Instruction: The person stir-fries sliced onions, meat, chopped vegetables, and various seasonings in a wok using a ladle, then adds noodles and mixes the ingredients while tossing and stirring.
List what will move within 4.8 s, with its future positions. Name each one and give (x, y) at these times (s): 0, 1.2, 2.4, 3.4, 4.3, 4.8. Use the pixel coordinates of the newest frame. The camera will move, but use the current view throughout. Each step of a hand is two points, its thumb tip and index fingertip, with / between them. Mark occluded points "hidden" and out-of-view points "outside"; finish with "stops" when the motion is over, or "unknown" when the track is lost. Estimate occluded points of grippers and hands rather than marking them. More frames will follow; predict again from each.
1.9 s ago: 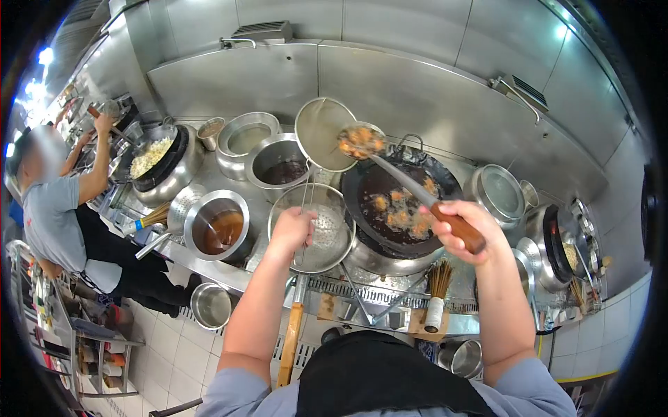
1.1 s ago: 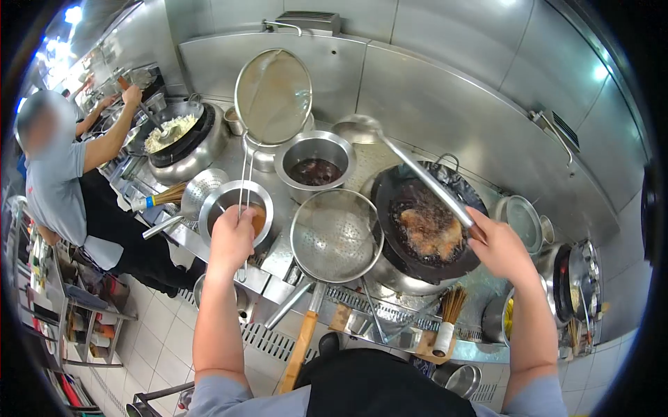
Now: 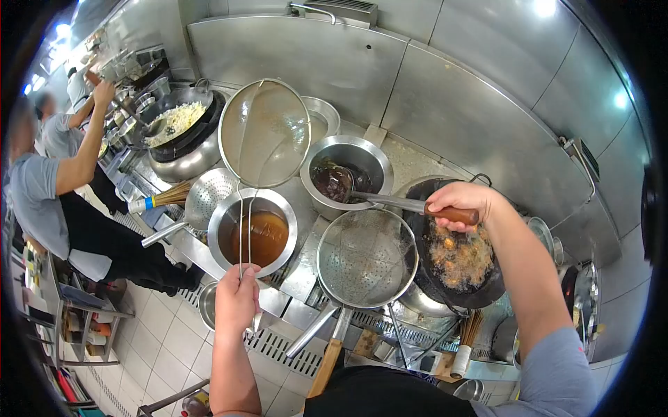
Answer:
ladle with thick wooden handle: (394, 201) (505, 279) (486, 356) stops
fine mesh skimmer with wire handle: (264, 141) (339, 164) (336, 148) stops
left hand: (251, 268)/(258, 270) (324, 239)/(330, 240) (411, 380)/(409, 366) outside (548, 378)/(545, 373) (552, 370)/(545, 372)
right hand: (433, 208)/(433, 213) (511, 332)/(507, 325) outside outside (582, 369)/(589, 360) (597, 342)/(599, 335)

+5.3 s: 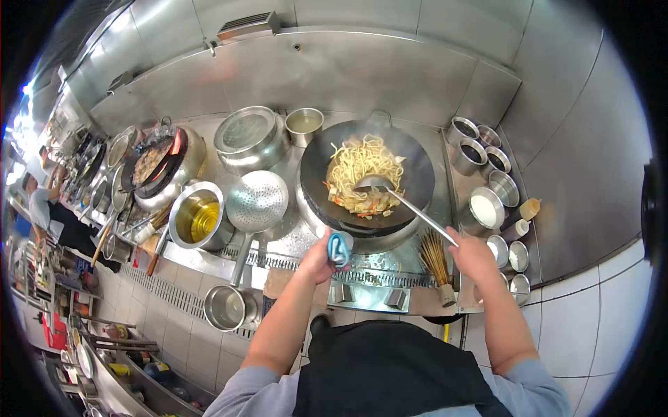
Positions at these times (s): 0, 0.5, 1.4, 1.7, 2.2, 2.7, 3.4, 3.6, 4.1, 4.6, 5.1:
long steel ladle: (411, 207) (408, 196) (445, 224) (425, 193) (419, 174) (398, 200) (426, 215) (420, 226) (413, 221) (398, 210) (435, 215)
blue and white cloth: (338, 248) (369, 233) (365, 239) (359, 242) (326, 295) (333, 278) (369, 233) (369, 236) (349, 274) (332, 296) (328, 292)
noodles with vegetables: (363, 175) (362, 189) (363, 182) (362, 175) (358, 178) (364, 195) (369, 187) (370, 184) (372, 173) (367, 173) (358, 172)
left hand: (328, 228)/(344, 237) (359, 222)/(364, 219) (359, 218)/(364, 217) (357, 216)/(365, 224) (331, 271)/(337, 277) (333, 250)/(343, 258) (364, 220)/(372, 218) (363, 221)/(370, 219) (354, 243)/(360, 260) (339, 268)/(346, 279) (337, 265)/(343, 276)
right hand: (453, 246)/(450, 227) (444, 238)/(444, 221) (505, 269)/(502, 244) (456, 241)/(456, 223) (427, 212)/(433, 194) (449, 238)/(440, 214) (473, 265)/(471, 241) (468, 271)/(465, 251) (464, 271)/(461, 250) (445, 266)/(444, 245) (496, 262)/(493, 238)

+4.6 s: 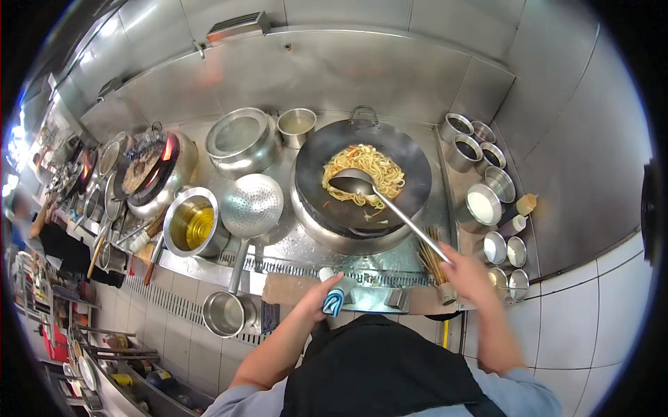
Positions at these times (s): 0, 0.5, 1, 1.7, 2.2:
long steel ladle: (397, 211) (434, 215) (447, 211) (383, 171) (391, 183)
blue and white cloth: (333, 300) (328, 296) (342, 270) (365, 242) (334, 281)
left hand: (339, 272)/(346, 283) (337, 269)/(343, 279) (339, 238)/(353, 251) (361, 224)/(362, 227) (339, 250)/(347, 261)
right hand: (446, 267)/(444, 246) (497, 261)/(493, 238) (509, 257)/(502, 233) (404, 214)/(407, 206) (448, 221)/(440, 200)

